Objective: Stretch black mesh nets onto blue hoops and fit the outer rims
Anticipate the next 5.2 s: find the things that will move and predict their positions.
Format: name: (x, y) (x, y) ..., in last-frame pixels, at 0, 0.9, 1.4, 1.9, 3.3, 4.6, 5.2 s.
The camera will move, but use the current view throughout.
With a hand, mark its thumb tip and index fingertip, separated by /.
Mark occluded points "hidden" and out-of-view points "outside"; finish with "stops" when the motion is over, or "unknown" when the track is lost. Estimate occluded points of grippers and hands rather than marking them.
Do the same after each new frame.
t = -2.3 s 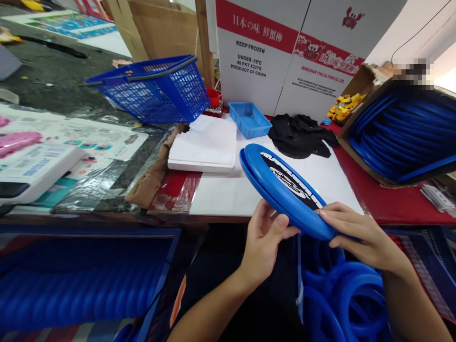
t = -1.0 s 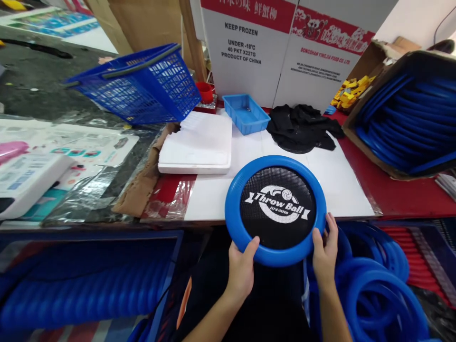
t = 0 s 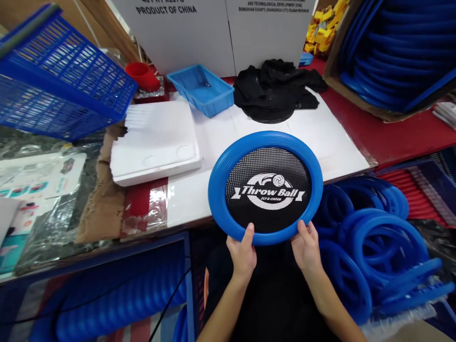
blue-rimmed Throw Ball mesh disc: (266, 188) (280, 239) (277, 256) (284, 259) (273, 243) (272, 238) (288, 248)
left hand: (252, 222)/(247, 222) (229, 265)/(226, 236) (247, 294)/(241, 248) (266, 292)/(264, 249) (229, 254)/(233, 229) (233, 252)/(231, 237) (286, 273)/(285, 235)
right hand: (299, 220)/(298, 208) (331, 229)/(326, 204) (323, 263)/(310, 231) (308, 273)/(294, 242) (307, 251)/(293, 230) (319, 229)/(308, 206) (304, 266)/(291, 234)

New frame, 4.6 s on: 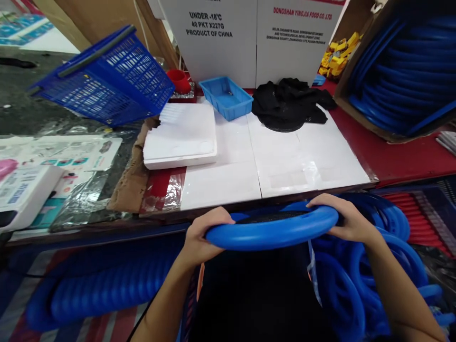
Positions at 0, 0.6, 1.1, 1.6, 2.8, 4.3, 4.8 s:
blue-rimmed Throw Ball mesh disc: (273, 229) (286, 239) (285, 241) (278, 224) (274, 228) (275, 231) (235, 179)
left hand: (237, 236)/(237, 222) (282, 260)/(285, 228) (278, 256)/(276, 229) (213, 209)/(220, 200) (242, 249)/(240, 219) (230, 237)/(218, 211) unknown
right hand: (316, 228)/(308, 206) (299, 258)/(290, 227) (301, 250)/(299, 228) (330, 204)/(320, 194) (319, 234)/(314, 204) (308, 242)/(309, 222) (297, 172)/(288, 169)

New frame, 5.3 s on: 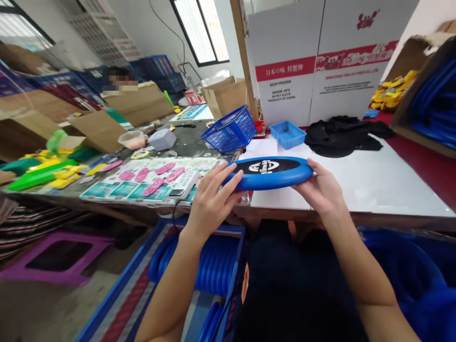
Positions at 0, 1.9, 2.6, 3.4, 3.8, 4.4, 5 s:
blue plastic hoop: hidden hidden hidden hidden (371, 177) (325, 193) (320, 191)
right hand: (305, 158)/(301, 154) (353, 234)/(348, 218) (446, 309)/outside unknown

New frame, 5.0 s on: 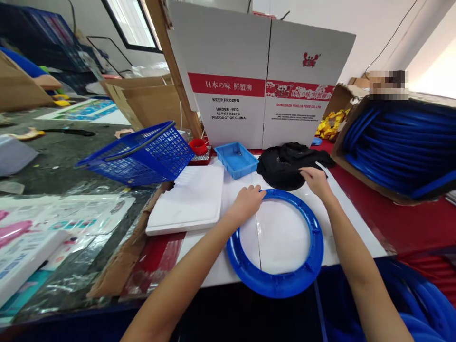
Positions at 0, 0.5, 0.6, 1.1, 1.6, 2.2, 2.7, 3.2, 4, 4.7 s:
blue plastic hoop: (274, 241) (272, 238) (272, 239) (275, 239) (275, 239) (276, 233) (277, 232) (279, 229) (272, 238) (269, 242)
black Throw Ball mesh net: hidden (315, 172) (313, 174) (299, 177) (283, 190) (257, 211) (242, 212) (208, 206) (278, 231) (272, 256)
left hand: (260, 200)/(263, 196) (260, 203)/(264, 199) (272, 200)/(274, 191) (292, 165)/(286, 171) unknown
right hand: (302, 172)/(297, 170) (329, 159)/(330, 165) (325, 157)/(326, 169) (310, 168)/(310, 171) (313, 168)/(312, 163) (283, 192)/(283, 186) (283, 194)/(277, 182) (285, 191)/(283, 178) (281, 207)/(270, 191) (278, 202)/(270, 190)

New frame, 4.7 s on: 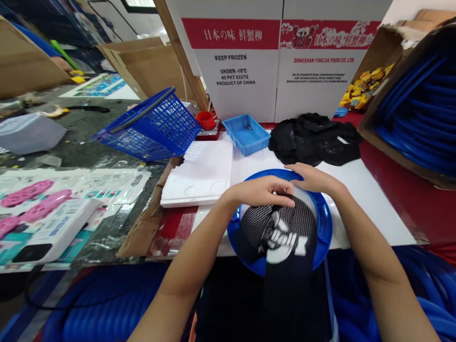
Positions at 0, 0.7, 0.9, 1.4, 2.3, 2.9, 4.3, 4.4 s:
black Throw Ball mesh net: (283, 237) (286, 220) (288, 204) (285, 218) (283, 217) (280, 219) stops
left hand: (295, 212)/(285, 212) (284, 247)/(290, 221) (276, 247)/(299, 207) (284, 234)/(298, 213) (278, 255)/(300, 205) (286, 229)/(293, 211) (274, 179)/(280, 181) (274, 179)/(280, 181)
right hand: (291, 181)/(283, 168) (292, 181)/(285, 167) (297, 182)/(287, 168) (297, 183)/(287, 172) (296, 183)/(294, 176) (295, 183)/(293, 177) (289, 183)/(283, 185) (288, 182)/(282, 184)

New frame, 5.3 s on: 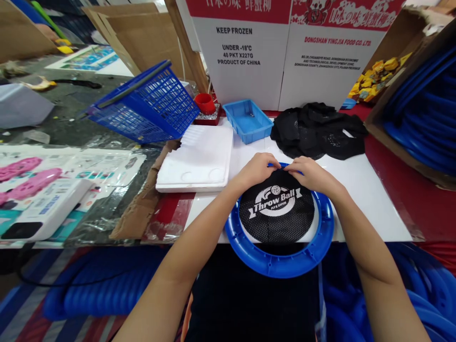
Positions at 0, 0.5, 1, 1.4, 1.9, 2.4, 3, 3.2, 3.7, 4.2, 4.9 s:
blue plastic hoop: (279, 219) (279, 219) (279, 217) (278, 217) (279, 198) (283, 199) (283, 199) (282, 199) (284, 205) (284, 232) (280, 232)
black Throw Ball mesh net: (276, 206) (277, 204) (275, 204) (272, 204) (276, 191) (280, 195) (280, 195) (279, 195) (282, 200) (283, 217) (280, 212)
left hand: (275, 167)/(282, 169) (271, 168)/(280, 171) (282, 244)/(288, 234) (277, 248)/(286, 244) (278, 227)/(285, 228) (278, 232)/(286, 234) (279, 235)/(286, 237) (278, 235)/(284, 239) (274, 216)/(276, 206) (268, 199)/(275, 203) (277, 181)/(277, 184)
right hand: (291, 171)/(281, 171) (292, 171)/(281, 171) (292, 171)/(286, 171) (290, 247)/(279, 237) (293, 225)/(284, 224) (298, 234)/(290, 237) (298, 237)/(291, 239) (297, 237)/(290, 238) (292, 247)/(284, 251) (285, 195)/(281, 194) (282, 179)/(279, 182)

